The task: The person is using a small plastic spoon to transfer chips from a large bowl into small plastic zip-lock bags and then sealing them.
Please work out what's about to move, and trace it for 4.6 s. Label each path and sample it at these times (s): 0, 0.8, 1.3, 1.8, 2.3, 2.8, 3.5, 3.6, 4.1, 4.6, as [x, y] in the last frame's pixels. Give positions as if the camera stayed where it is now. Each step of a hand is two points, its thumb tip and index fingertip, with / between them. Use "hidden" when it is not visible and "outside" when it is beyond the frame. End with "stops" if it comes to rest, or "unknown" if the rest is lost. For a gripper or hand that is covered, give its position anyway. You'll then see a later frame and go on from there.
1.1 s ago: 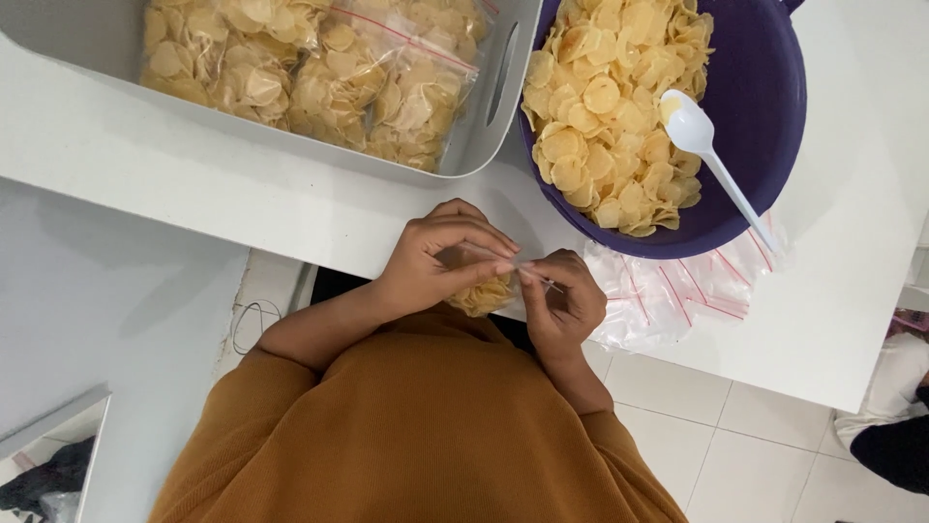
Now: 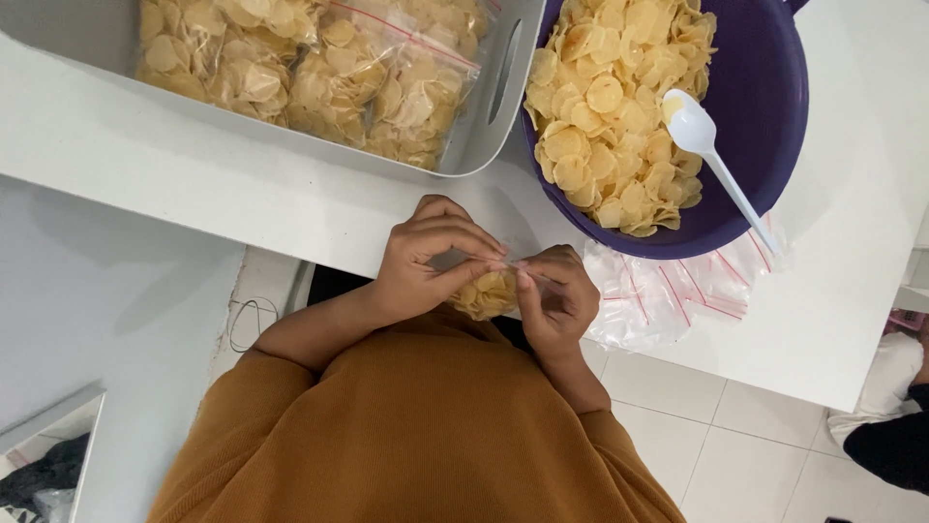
small zip-lock bag of chips: [486, 289] [471, 285] [474, 279] [426, 278] [435, 265] [456, 253] [468, 276] [465, 270] outside outside
left hand: [501, 262]/[502, 259] [475, 245]/[481, 243] [479, 310]/[486, 258] [418, 364]/[434, 210] [390, 288]/[378, 183] [446, 303]/[439, 199] [430, 303]/[459, 202] [420, 287]/[457, 194] outside [381, 62]/outside
right hand: [520, 268]/[519, 265] [548, 268]/[509, 252] [558, 261]/[520, 246] [453, 303]/[482, 195] [464, 294]/[464, 234] [474, 278]/[465, 230] [494, 299]/[526, 241] [498, 291]/[549, 219] [475, 273]/[471, 241] [469, 257]/[464, 233]

